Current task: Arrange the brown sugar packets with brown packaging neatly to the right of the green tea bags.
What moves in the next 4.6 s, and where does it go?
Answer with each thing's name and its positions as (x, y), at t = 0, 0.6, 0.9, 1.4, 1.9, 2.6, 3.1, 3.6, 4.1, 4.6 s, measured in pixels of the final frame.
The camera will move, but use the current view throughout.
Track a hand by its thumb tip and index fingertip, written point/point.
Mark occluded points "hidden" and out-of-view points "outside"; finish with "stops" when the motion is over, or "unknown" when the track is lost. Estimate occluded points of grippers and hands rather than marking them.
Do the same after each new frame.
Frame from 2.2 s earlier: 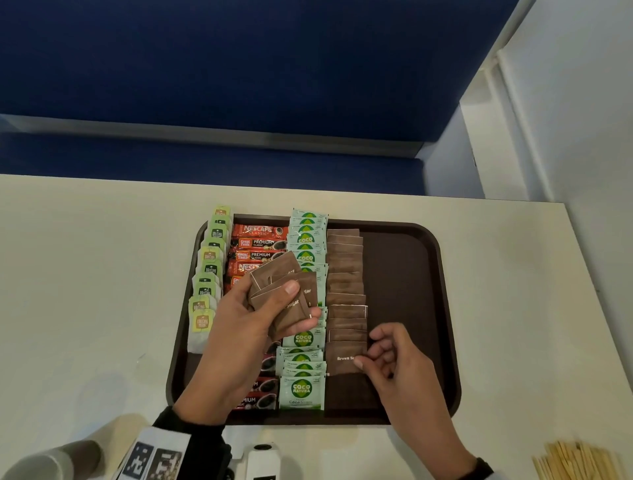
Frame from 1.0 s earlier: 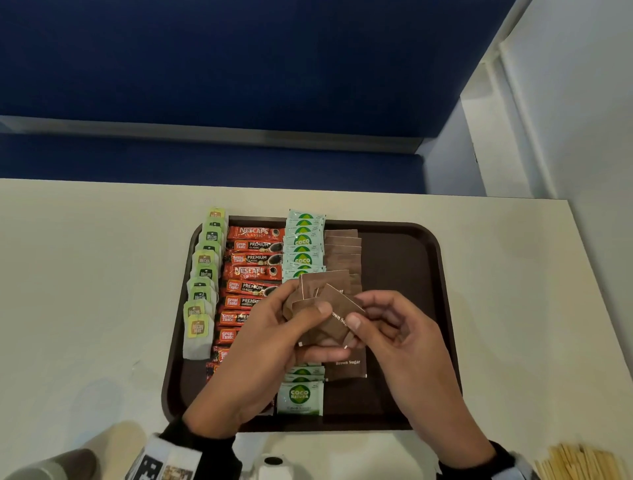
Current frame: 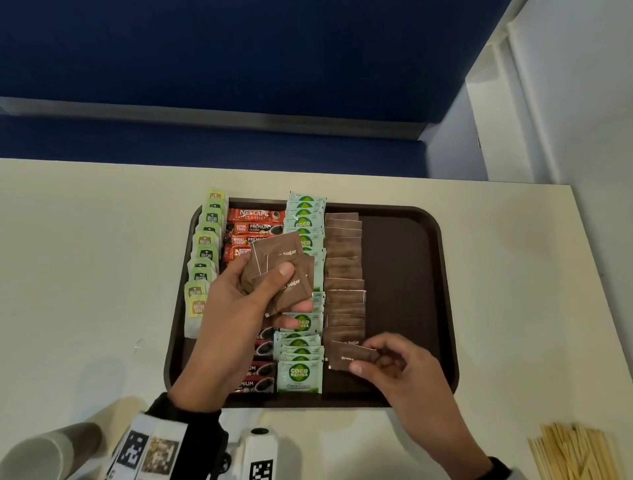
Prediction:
stack of brown sugar packets: (280, 270) (284, 279) (286, 286) (320, 289) (291, 285) (284, 288) (310, 295) (292, 281) (297, 284) (299, 286)
brown sugar packet: (351, 356) (344, 360) (343, 366) (343, 366) (343, 366) hidden hidden hidden hidden hidden
brown sugar packet: hidden hidden hidden (339, 318) (361, 359) (344, 365) (344, 376) (344, 376) hidden hidden
brown sugar packet: hidden hidden hidden hidden hidden hidden (338, 327) (359, 353) (349, 379) (346, 383)
left hand: (287, 267)/(285, 250) (291, 278)/(287, 260) (297, 284)/(291, 266) (323, 284)/(328, 279) (293, 282)/(294, 272) (284, 284)/(287, 275) (318, 300)/(317, 288) (288, 285)/(292, 274) (292, 287)/(295, 274) (295, 289)/(295, 275)
right hand: (350, 368)/(358, 357) (344, 368)/(367, 342) (371, 335)/(388, 325) (348, 315)/(355, 292) (363, 359)/(369, 352) (347, 366)/(355, 349) (338, 320)/(351, 297) (369, 351)/(372, 341) (349, 386)/(352, 378) (347, 387)/(353, 366)

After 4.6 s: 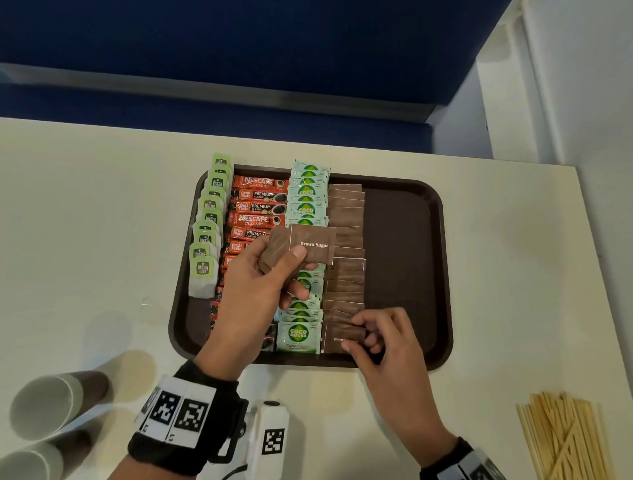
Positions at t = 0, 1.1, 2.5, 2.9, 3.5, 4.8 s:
stack of brown sugar packets: (302, 245) (275, 203) (320, 169) (329, 179) (288, 186) (304, 182)
brown sugar packet: hidden hidden (333, 180) (355, 199) (354, 176) hidden
left hand: (298, 248)/(298, 235) (287, 208)/(282, 197) (345, 189)/(333, 169) (336, 190)/(334, 180) (292, 186)/(295, 182) (311, 184)/(315, 180)
right hand: (344, 346)/(351, 326) (365, 160)/(360, 154) (349, 171)/(349, 163) (355, 196)/(356, 176) (360, 171)/(359, 162) (358, 176)/(362, 170)

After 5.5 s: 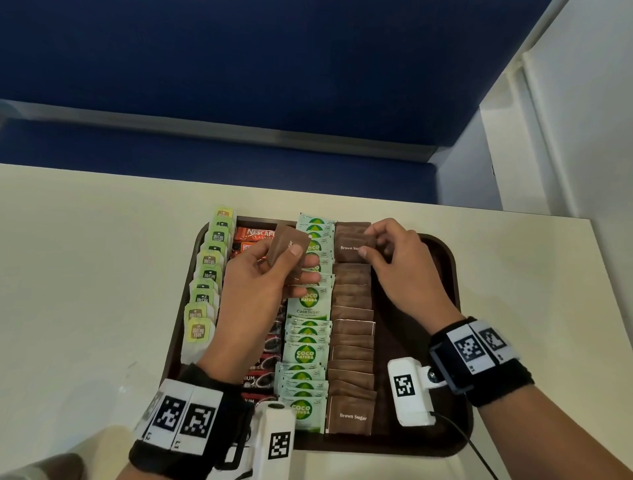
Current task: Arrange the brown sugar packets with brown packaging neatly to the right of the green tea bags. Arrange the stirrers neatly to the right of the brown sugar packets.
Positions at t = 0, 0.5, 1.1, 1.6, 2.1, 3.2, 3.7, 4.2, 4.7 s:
brown sugar packet: hidden (314, 248) (348, 256) (354, 255) (350, 261) stops
left hand: (296, 244)/(301, 239) (323, 258)/(313, 244) (321, 245)/(330, 235) (295, 242)/(303, 234) (294, 245)/(301, 237) (582, 460)/(600, 460) outside outside outside
right hand: (361, 247)/(365, 237) (367, 234)/(375, 217) (367, 250)/(364, 248) (373, 247)/(370, 250) (369, 255)/(370, 253) outside outside outside outside

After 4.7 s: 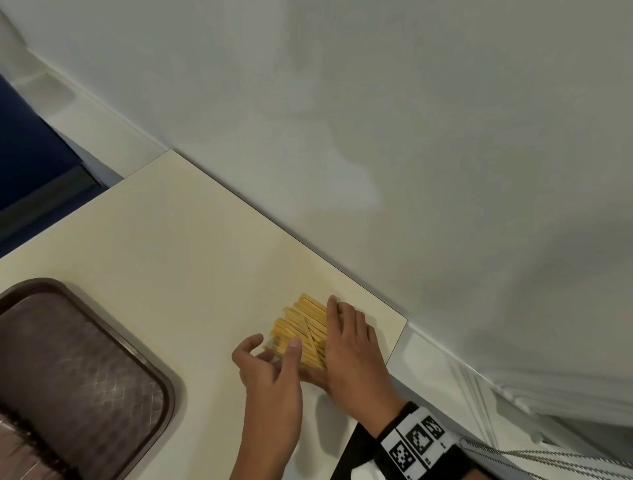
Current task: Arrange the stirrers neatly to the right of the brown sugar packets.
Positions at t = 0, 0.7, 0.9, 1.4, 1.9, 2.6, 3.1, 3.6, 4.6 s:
bundle of wooden stirrers: (305, 333) (303, 331) (301, 329) (282, 338) (275, 341) (316, 314) (290, 344) (273, 322) outside
left hand: (293, 337)/(267, 329) (294, 336)/(264, 328) (295, 338)/(265, 329) (298, 335)/(269, 329) (285, 340)/(259, 333) (264, 349)/(255, 341) (246, 357)/(249, 344) (236, 343)/(241, 343) outside
right hand: (286, 372)/(331, 293) (296, 356)/(324, 325) (303, 350)/(318, 325) (295, 352)/(297, 348) (300, 357)/(303, 350) (306, 316)/(309, 315) (285, 372)/(289, 340) (275, 340)/(288, 344) outside

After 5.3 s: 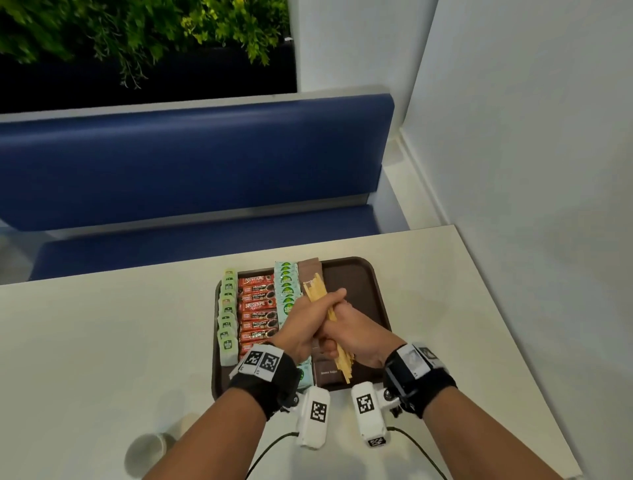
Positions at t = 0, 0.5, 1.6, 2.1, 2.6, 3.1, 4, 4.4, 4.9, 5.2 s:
bundle of wooden stirrers: (329, 325) (331, 312) (334, 278) (343, 287) (352, 298) (328, 273) (335, 298) (340, 317) (344, 318) (362, 321)
left hand: (347, 288)/(347, 307) (329, 268)/(335, 294) (364, 265)/(356, 288) (360, 294)/(352, 302) (364, 309)/(357, 315) (342, 252)/(340, 265) (352, 278)/(356, 295) (356, 295)/(364, 309) (361, 300)/(357, 314) (366, 293)/(363, 312)
right hand: (315, 325)/(305, 315) (339, 304)/(321, 307) (356, 282)/(328, 280) (375, 223)/(341, 236) (340, 240)/(331, 231) (384, 273)/(343, 282) (356, 303)/(341, 293) (342, 317)/(325, 310) (341, 321)/(326, 319) (355, 322)/(345, 328)

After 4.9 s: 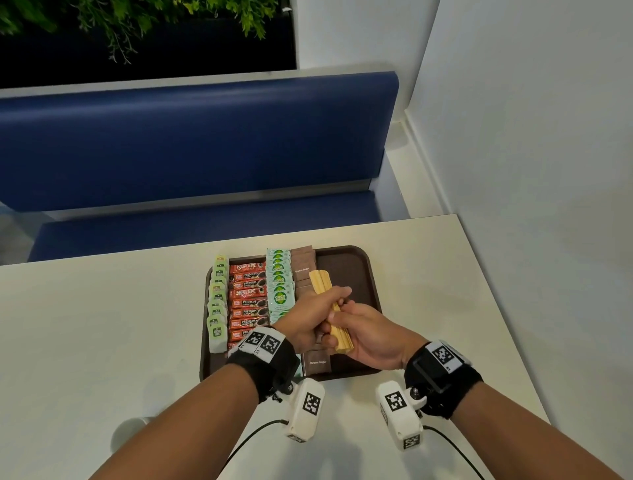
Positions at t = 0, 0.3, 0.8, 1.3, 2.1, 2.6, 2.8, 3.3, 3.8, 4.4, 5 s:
bundle of wooden stirrers: (331, 311) (351, 314) (349, 319) (348, 318) (349, 327) (348, 330) stops
left hand: (350, 292)/(345, 306) (355, 285)/(353, 304) (352, 316)/(347, 333) (353, 319)/(348, 335) (351, 322)/(344, 328) (351, 327)/(341, 333) (350, 329)/(342, 334) (352, 326)/(340, 329) (335, 326)/(333, 322) (330, 298)/(338, 295) (327, 304)/(341, 294)
right hand: (327, 314)/(312, 311) (344, 315)/(333, 320) (346, 330)/(345, 331) (347, 335)/(351, 330) (352, 323)/(347, 329) (350, 331)/(350, 333) (351, 334)/(353, 330) (351, 332)/(355, 333) (358, 333)/(364, 331) (365, 299)/(352, 291) (359, 307)/(344, 294)

